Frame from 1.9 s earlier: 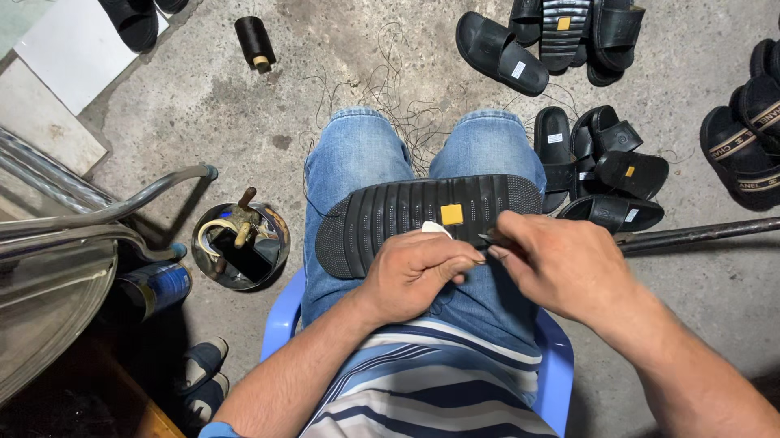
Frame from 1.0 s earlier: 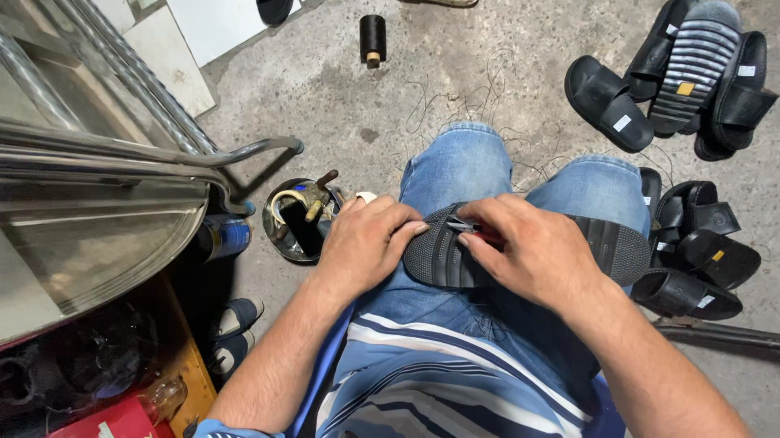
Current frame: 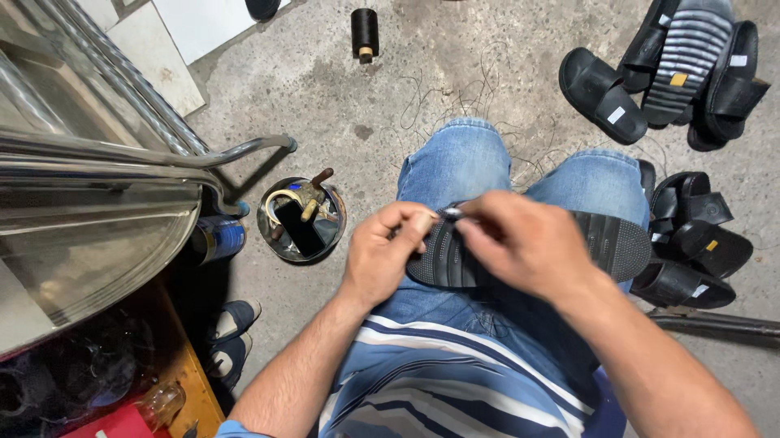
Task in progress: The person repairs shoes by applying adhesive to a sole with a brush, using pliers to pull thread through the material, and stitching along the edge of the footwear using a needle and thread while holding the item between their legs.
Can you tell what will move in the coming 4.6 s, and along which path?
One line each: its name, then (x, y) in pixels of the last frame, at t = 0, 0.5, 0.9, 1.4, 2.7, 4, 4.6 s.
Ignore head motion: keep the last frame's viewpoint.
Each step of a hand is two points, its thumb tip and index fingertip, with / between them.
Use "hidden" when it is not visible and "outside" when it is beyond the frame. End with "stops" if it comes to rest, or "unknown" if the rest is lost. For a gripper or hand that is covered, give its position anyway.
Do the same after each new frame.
red-handled thread snips: (458, 215) (671, 218) outside (712, 232) (778, 432) (656, 292) (593, 299)
black slide sandal: (526, 249) (565, 226) outside (752, 99) stops
black slide sandal: (713, 247) (713, 247) (731, 246) (753, 244) (587, 390) (546, 264) (521, 251)
left hand: (426, 216)/(434, 212) (423, 179)/(432, 171) (557, 305)/(539, 307) (586, 149)/(573, 120) (482, 311)/(480, 286) (575, 294)/(569, 294) (562, 266)/(560, 270)
right hand: (463, 230)/(467, 217) (626, 241)/(637, 214) outside (687, 228)/(719, 241) outside/(723, 386) (629, 285)/(644, 257) (580, 307)/(584, 286)

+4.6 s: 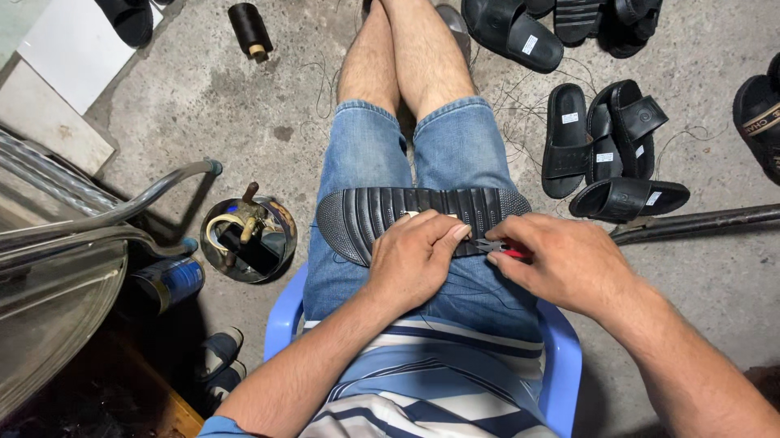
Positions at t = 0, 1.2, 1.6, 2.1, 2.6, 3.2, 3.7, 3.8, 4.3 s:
red-handled thread snips: (506, 249) (502, 251) (501, 252) (532, 206) (599, 191) (649, 165) (621, 175) (593, 186) (588, 221)
black slide sandal: (423, 223) (427, 221) (425, 222) (428, 221) (455, 209) (487, 148) (496, 162) (487, 174) (472, 205)
left hand: (461, 228)/(465, 230) (475, 238)/(479, 248) (472, 238)/(474, 250) (454, 316)/(481, 309) (342, 258)/(318, 235) (351, 227)/(360, 218) (335, 244)/(353, 229) (332, 253)/(346, 238) (326, 222)/(347, 218)
right hand: (495, 261)/(496, 238) (491, 256)/(501, 246) (491, 262)/(500, 245) (508, 220)/(529, 193) (558, 195)/(586, 196) (606, 161)/(626, 174) (588, 171)/(588, 176) (573, 176)/(577, 199) (596, 180)/(571, 242)

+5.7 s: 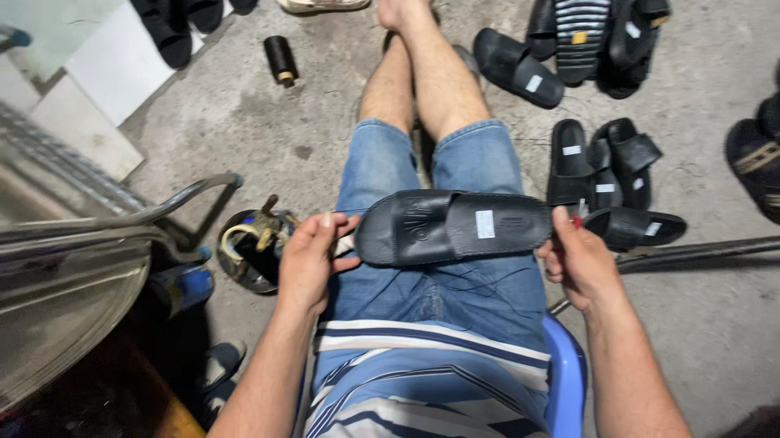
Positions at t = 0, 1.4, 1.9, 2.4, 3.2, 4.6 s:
red-handled thread snips: (576, 220) (595, 200) (577, 205) (578, 174) (486, 312) (412, 235)
black slide sandal: (453, 227) (264, 144) (310, 160) stops
black slide sandal: (568, 167) (568, 167) (572, 162) (564, 177) (452, 224) (448, 225)
left hand: (329, 218)/(346, 218) (280, 162)/(265, 148) (317, 188)/(307, 187) (351, 133)/(346, 124) (359, 249)/(357, 203) (376, 199)/(381, 197)
right hand: (559, 213)/(549, 243) (574, 191)/(573, 193) (574, 211)/(574, 216) (579, 180)/(571, 179) (468, 318)/(444, 305) (403, 248)/(404, 227)

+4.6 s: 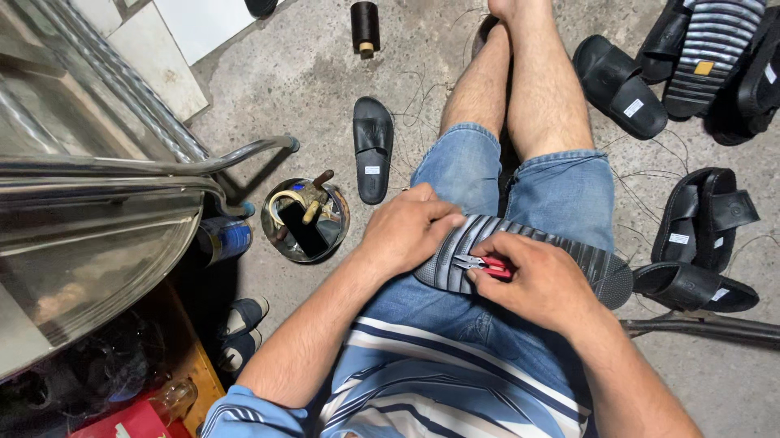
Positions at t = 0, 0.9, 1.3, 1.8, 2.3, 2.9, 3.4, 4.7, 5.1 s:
red-handled thread snips: (485, 265) (471, 238) (522, 228) (680, 287) (675, 294) (598, 320) (600, 319) outside outside
black slide sandal: (524, 262) (521, 264) (517, 259) (520, 265) (515, 263) (516, 264) (519, 264) outside (740, 44)
left hand: (458, 219)/(461, 216) (435, 215)/(440, 231) (431, 170)/(440, 175) (622, 322)/(603, 243) (667, 282)/(656, 279) (580, 258)/(583, 263) (586, 266)/(591, 273) (473, 182)/(459, 143) (494, 159)/(486, 125)
right hand: (474, 277)/(478, 254) (456, 242)/(465, 227) (507, 232)/(519, 206) (678, 292)/(693, 284) (669, 300)/(681, 292) (582, 324)/(592, 304) (581, 322)/(593, 305) outside outside

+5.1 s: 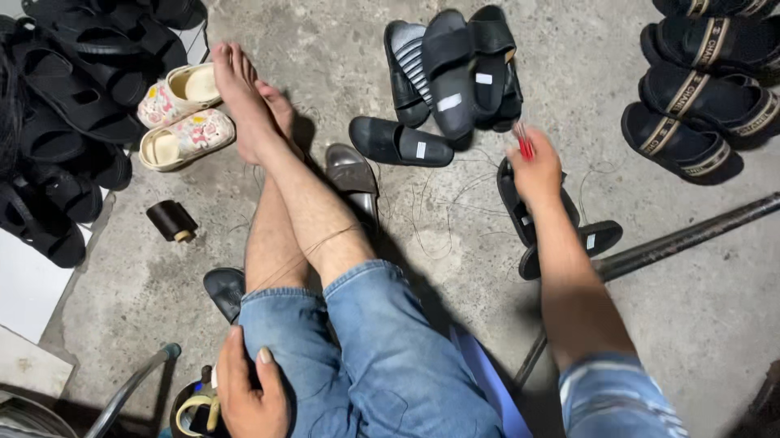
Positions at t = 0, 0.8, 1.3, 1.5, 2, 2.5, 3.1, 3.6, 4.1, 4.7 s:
red-handled thread snips: (525, 144) (553, 206) (548, 195) (570, 202) (614, 326) (472, 433) (397, 418) outside (409, 403) (409, 389)
black slide sandal: (548, 209) (541, 188) (512, 196) (511, 198) (505, 299) outside outside outside outside outside
left hand: (260, 354)/(236, 332) (266, 344)/(243, 320) (267, 349)/(243, 323) (285, 348)/(253, 321) (411, 400)/(338, 332) outside outside outside/(328, 434) (354, 421)/(365, 412) (366, 428)/(375, 422)
right hand: (508, 148)/(515, 129) (538, 206)/(536, 201) (531, 197)/(528, 190) (548, 207)/(553, 208) (559, 331)/(564, 281) outside/(430, 431) outside/(372, 378) outside (410, 419)/(400, 393) (411, 402)/(413, 386)

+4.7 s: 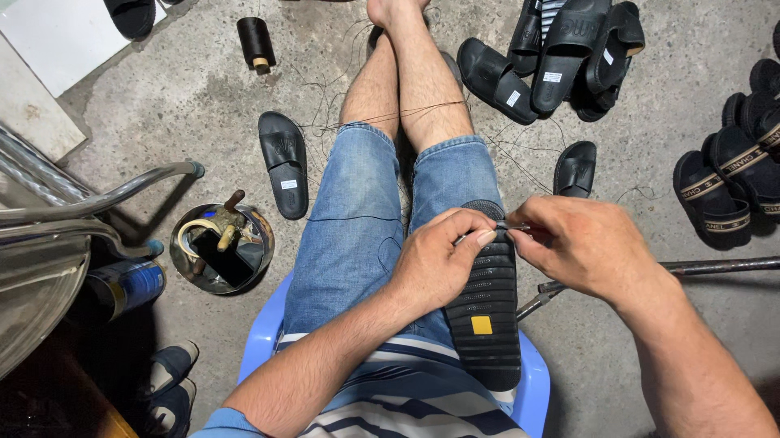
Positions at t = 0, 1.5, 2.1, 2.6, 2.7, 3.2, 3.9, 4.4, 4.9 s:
red-handled thread snips: (518, 227) (590, 203) (452, 288) (368, 245) (368, 243) (362, 244) (505, 173) (729, 60) (598, 244)
black slide sandal: (483, 296) (528, 154) (416, 213) (416, 210) (416, 210) (417, 210) (413, 230) (647, 19) (621, 49)
left hand: (485, 234)/(490, 235) (469, 289)/(470, 262) (337, 251)/(344, 245) (330, 243)/(339, 246) (330, 243)/(339, 246) (317, 240)/(334, 242) (355, 212)/(352, 183) (362, 180)/(351, 156) (362, 173)/(346, 152)
right hand: (516, 238)/(521, 227) (561, 203)/(571, 163) (433, 296)/(430, 266) (363, 254)/(367, 235) (362, 253)/(366, 236) (361, 251)/(368, 244) (475, 190)/(510, 193) (722, 44)/(698, 72) (593, 240)/(600, 237)

